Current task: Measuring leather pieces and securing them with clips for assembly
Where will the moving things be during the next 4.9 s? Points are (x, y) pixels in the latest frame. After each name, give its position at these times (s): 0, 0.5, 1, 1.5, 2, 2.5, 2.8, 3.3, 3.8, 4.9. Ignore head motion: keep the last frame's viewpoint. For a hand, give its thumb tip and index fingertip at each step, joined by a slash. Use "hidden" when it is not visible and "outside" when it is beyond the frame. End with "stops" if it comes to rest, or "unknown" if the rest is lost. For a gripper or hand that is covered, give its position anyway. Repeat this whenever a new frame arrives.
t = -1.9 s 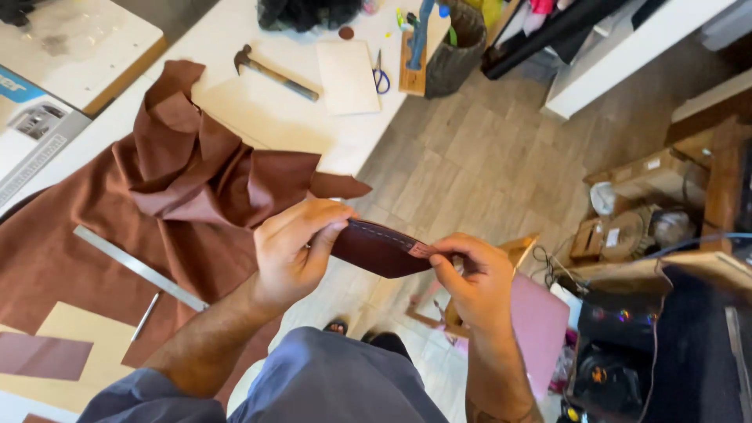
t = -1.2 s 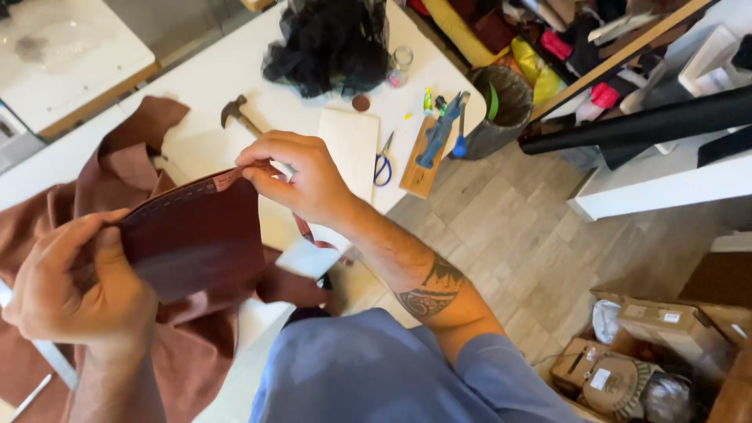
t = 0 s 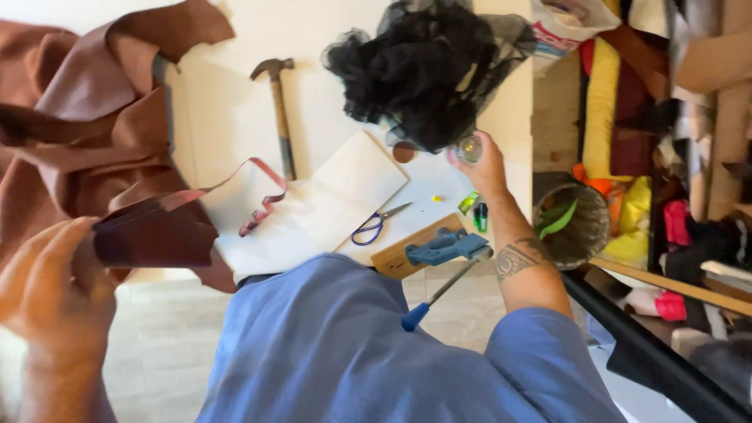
dark brown leather pieces: (155, 235) (145, 243) (102, 258) (88, 253) (83, 256) (42, 249) (45, 252) (41, 257) (27, 263) (58, 250)
pink measuring tape: (256, 182) (201, 169) (147, 175) (134, 179) (133, 174) (91, 172) (74, 192) (28, 207) (8, 214) (43, 210)
small glass jar: (465, 150) (354, 159) (326, 178) (333, 152) (322, 114) stops
yellow sewing clip: hidden hidden hidden hidden hidden hidden (290, 134) (35, 220) (20, 228) (35, 224)
left hand: (69, 231)/(89, 226) (103, 226)/(116, 221) (78, 246)/(93, 239) (65, 252)/(84, 244) (52, 254)/(69, 247) (26, 242)/(13, 240) (27, 235)/(2, 229) (31, 226)/(18, 223) (17, 235)/(11, 226) (45, 232)/outside
right hand: (449, 159)/(473, 131) (340, 172)/(344, 134) (305, 177)/(333, 163) (322, 157)/(348, 138) (335, 125)/(360, 113) (314, 130)/(314, 128) (284, 132)/(284, 135) (32, 229)/(28, 208) (18, 237)/(32, 219) (55, 232)/(74, 226)

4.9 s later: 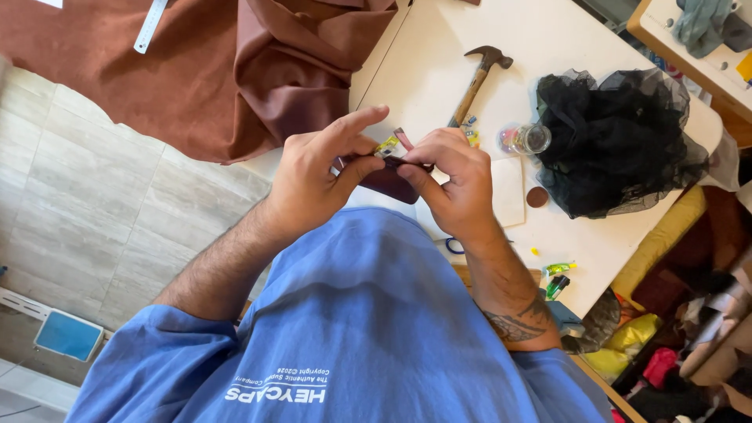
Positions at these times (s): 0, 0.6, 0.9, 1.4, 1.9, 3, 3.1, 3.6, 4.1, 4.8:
dark brown leather pieces: (389, 181) (386, 188) (388, 193) (380, 196) (382, 175) (359, 173) (354, 169) (334, 147) (350, 170) (354, 181)
pink measuring tape: (403, 140) (380, 145) (378, 152) (375, 151) (400, 149) (421, 139) (422, 134) (400, 116) (381, 125) (377, 137)
yellow sewing clip: (385, 147) (397, 158) (401, 163) (392, 163) (363, 155) (349, 169) (340, 167) (311, 141) (337, 157) (325, 163)
yellow sewing clip: hidden hidden hidden hidden hidden hidden hidden (475, 139) (369, 157) (358, 158)
left hand: (385, 158)/(382, 111) (391, 162)/(387, 115) (390, 163)/(388, 123) (383, 160)/(381, 132) (390, 190)/(375, 114) (353, 159)/(364, 159) (341, 155)/(353, 155) (324, 130)/(331, 129) (343, 147)/(352, 141) (337, 151)/(340, 152)
right hand: (397, 164)/(402, 163) (402, 159)/(403, 153) (411, 158)/(411, 154) (391, 173)/(397, 154) (394, 181)/(408, 176) (459, 140)/(461, 133) (473, 136)/(478, 123) (476, 140)/(478, 135) (362, 164)/(387, 165) (374, 172)/(368, 148)

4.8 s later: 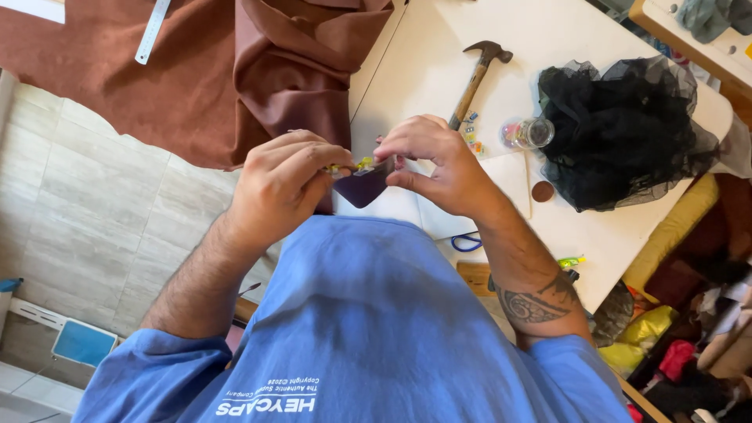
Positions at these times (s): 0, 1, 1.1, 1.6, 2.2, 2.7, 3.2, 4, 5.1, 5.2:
dark brown leather pieces: (362, 187) (391, 191) (392, 188) (403, 185) (370, 172) (356, 175) (357, 180) (361, 202) (379, 173) (378, 172)
pink measuring tape: (383, 142) (402, 170) (404, 168) (413, 158) (410, 135) (388, 138) (373, 143) (362, 159) (393, 195) (392, 195)
blue sewing clip: hidden hidden hidden hidden hidden (467, 121) (422, 126) (358, 189) hidden hidden
left hand: (344, 158)/(348, 158) (379, 187)/(368, 185) (383, 187)/(372, 186) (396, 175)/(375, 191) (358, 178)/(338, 192) (346, 172)/(324, 183) (352, 171)/(323, 184) (359, 194)/(323, 206) (379, 187)/(366, 196) (377, 183)/(364, 194)
right hand: (381, 176)/(375, 153) (405, 187)/(407, 180) (404, 186)/(407, 181) (412, 180)/(414, 178) (476, 113)/(479, 106) (466, 126)/(471, 120) (415, 127)/(423, 120) (366, 199)/(358, 173) (393, 184)/(393, 189) (396, 188)/(393, 190)

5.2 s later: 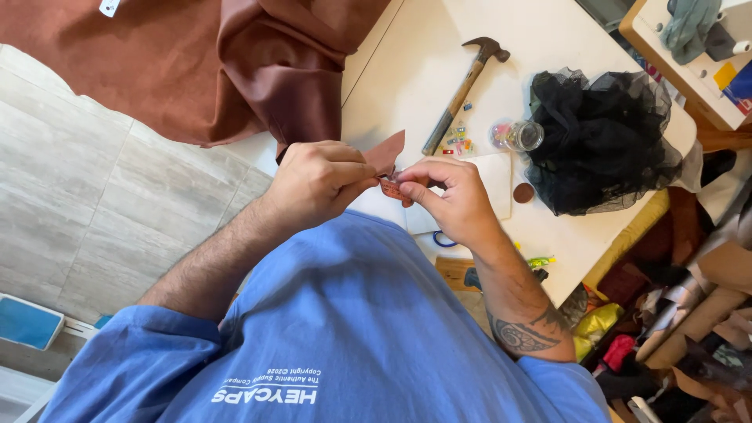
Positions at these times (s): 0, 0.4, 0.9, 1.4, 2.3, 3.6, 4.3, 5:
dark brown leather pieces: (381, 165) (375, 183) (367, 198) (367, 200) (384, 201) (386, 205) (392, 179) (375, 163)
pink measuring tape: (394, 189) (388, 184) (389, 185) (392, 183) (407, 179) (400, 152) (418, 138) (410, 125)
left hand: (380, 176)/(365, 186) (377, 185)/(383, 182) (382, 185)/(384, 184) (384, 185)/(382, 186) (401, 170)/(383, 180) (402, 181)/(384, 181) (370, 169)/(352, 197) (372, 166)/(351, 168)
right hand: (398, 183)/(395, 184) (394, 175)/(396, 175) (394, 178)/(405, 183) (402, 172)/(409, 172) (399, 178)/(411, 174) (397, 193)/(413, 195) (460, 133)/(460, 122) (456, 120)/(453, 115)

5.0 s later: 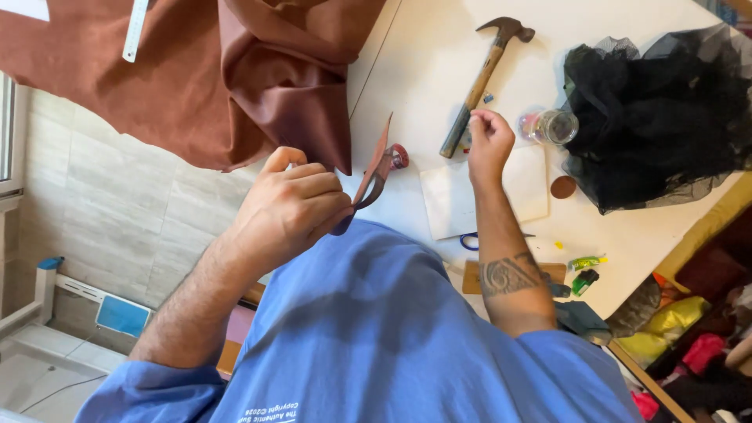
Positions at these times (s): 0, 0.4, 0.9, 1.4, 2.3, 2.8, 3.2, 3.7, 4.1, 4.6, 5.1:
dark brown leather pieces: (358, 202) (354, 215) (358, 235) (358, 241) (342, 251) (358, 253) (353, 237) (373, 246) (365, 245) (387, 224) (372, 213)
pink measuring tape: (394, 159) (371, 210) (372, 222) (377, 230) (357, 204) (376, 203) (365, 212) (394, 225) (385, 224) (394, 190) (392, 186)
clear grey sewing clip: (475, 114) (377, 199) (381, 218) (382, 220) (351, 222) hidden hidden hidden hidden hidden hidden
left hand: (353, 208)/(336, 208) (367, 214)/(349, 214) (375, 223)/(360, 222) (375, 231)/(357, 230) (346, 233)/(331, 230) (365, 236)/(348, 227) (339, 220)/(321, 216) (370, 224)/(345, 220) (372, 227)/(343, 222) (365, 230)/(341, 237) (346, 222)/(322, 232)
right hand: (476, 119)/(472, 114) (372, 201)/(389, 199) (381, 215)/(406, 218) (385, 213)/(410, 218) (368, 236)/(376, 230) (379, 243)/(380, 235) (391, 235)/(389, 232) (402, 237)/(399, 225) (406, 227)/(404, 227) (405, 214)/(405, 193) (496, 145)/(497, 146)

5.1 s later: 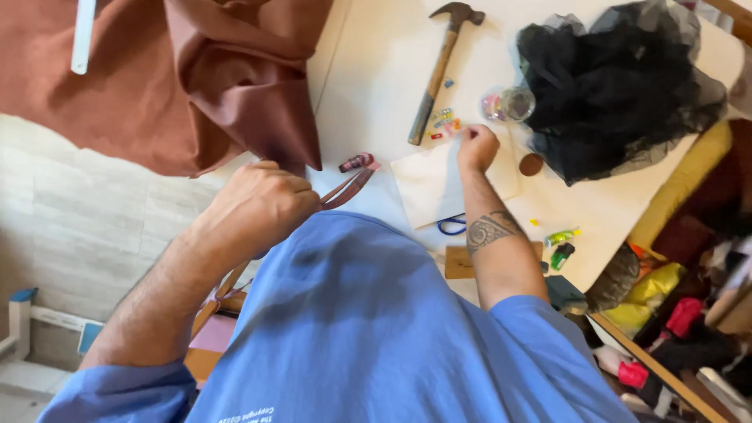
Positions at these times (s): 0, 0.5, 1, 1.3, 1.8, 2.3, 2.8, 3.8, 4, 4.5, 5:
dark brown leather pieces: (341, 194) (336, 184) (335, 204) (339, 200) (319, 224) (319, 236) (348, 214) (331, 199) (338, 206) (331, 212) (338, 219)
pink measuring tape: (358, 165) (336, 163) (331, 172) (345, 193) (333, 176) (345, 197) (342, 178) (323, 163) (327, 167) (320, 173) (335, 189)
green sewing clip: (468, 133) (359, 171) (332, 201) (332, 199) (320, 196) hidden hidden hidden hidden hidden hidden
orange-yellow sewing clip: hidden hidden hidden hidden hidden hidden hidden (350, 171) (336, 197) (327, 196) hidden
left hand: (316, 205)/(293, 217) (325, 186)/(300, 201) (330, 196)/(302, 212) (329, 201)/(300, 213) (317, 207)/(287, 192) (339, 218)/(323, 211) (336, 216)/(321, 215) (325, 207)/(312, 206) (339, 207)/(314, 204) (324, 209)/(298, 208) (344, 210)/(325, 207)
right hand: (465, 127)/(467, 128) (354, 173)/(360, 165) (328, 201)/(339, 204) (329, 212)/(330, 191) (345, 210)/(345, 202) (361, 211)/(360, 204) (354, 193)/(354, 177) (345, 176)/(367, 167) (332, 202)/(358, 190) (334, 208)/(335, 203) (334, 193)/(333, 193)

